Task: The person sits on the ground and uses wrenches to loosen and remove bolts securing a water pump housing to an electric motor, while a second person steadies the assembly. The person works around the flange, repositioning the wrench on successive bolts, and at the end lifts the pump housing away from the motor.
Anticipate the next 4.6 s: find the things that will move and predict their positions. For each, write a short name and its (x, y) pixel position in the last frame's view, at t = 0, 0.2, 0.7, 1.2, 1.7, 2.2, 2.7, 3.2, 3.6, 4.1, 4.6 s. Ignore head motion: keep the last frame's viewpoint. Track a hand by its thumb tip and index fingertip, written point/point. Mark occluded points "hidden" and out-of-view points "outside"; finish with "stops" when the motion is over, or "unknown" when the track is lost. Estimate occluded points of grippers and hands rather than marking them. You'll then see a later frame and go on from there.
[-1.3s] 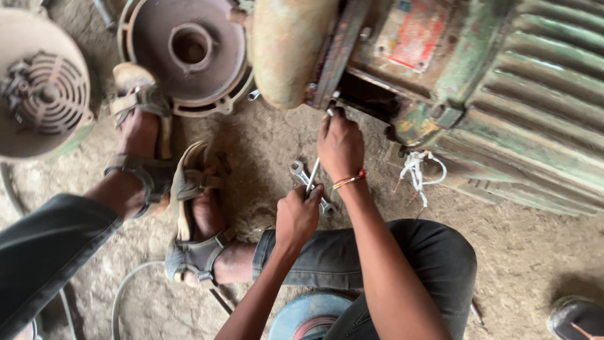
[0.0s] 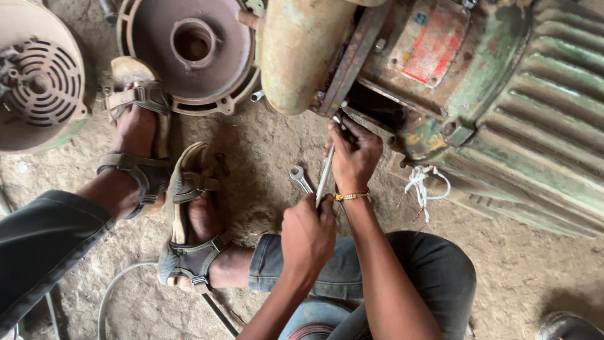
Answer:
long silver ring wrench: (327, 166) (321, 166) (321, 168) (321, 168) (319, 169) (334, 161) (318, 167) (320, 167) (318, 170) (321, 172) (338, 170)
left hand: (328, 197)/(322, 211) (319, 195)/(314, 205) (322, 197)/(314, 211) (323, 196)/(315, 211) (321, 198)/(313, 211) (322, 196)/(311, 205) (310, 190)/(300, 182) (316, 195)/(308, 201) (316, 203)/(305, 209) (319, 200)/(308, 213) (330, 200)/(318, 216)
right hand: (331, 125)/(333, 119) (331, 125)/(334, 119) (328, 125)/(334, 119) (328, 125)/(334, 120) (327, 125)/(334, 121) (345, 125)/(360, 115) (332, 126)/(341, 112) (332, 125)/(330, 120) (322, 126)/(327, 135) (331, 124)/(331, 125) (346, 125)/(349, 132)

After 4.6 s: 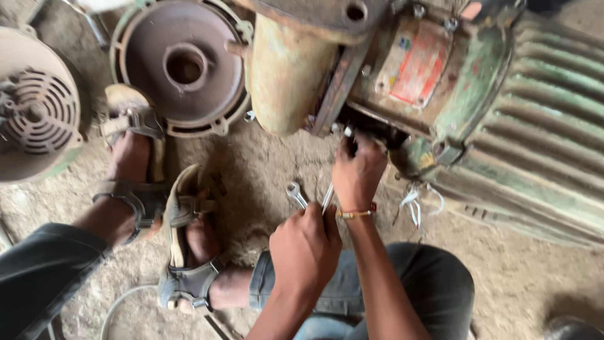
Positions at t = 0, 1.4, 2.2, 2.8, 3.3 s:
long silver ring wrench: (333, 184) (314, 186) (317, 184) (292, 223) (272, 242)
left hand: (326, 215)/(315, 231) (323, 216)/(306, 226) (306, 227)/(287, 211) (149, 130)/(139, 114) (156, 126)/(147, 100)
right hand: (339, 140)/(342, 146) (321, 137)/(326, 147) (334, 133)/(340, 129) (316, 193)/(323, 198) (286, 211)/(283, 201)

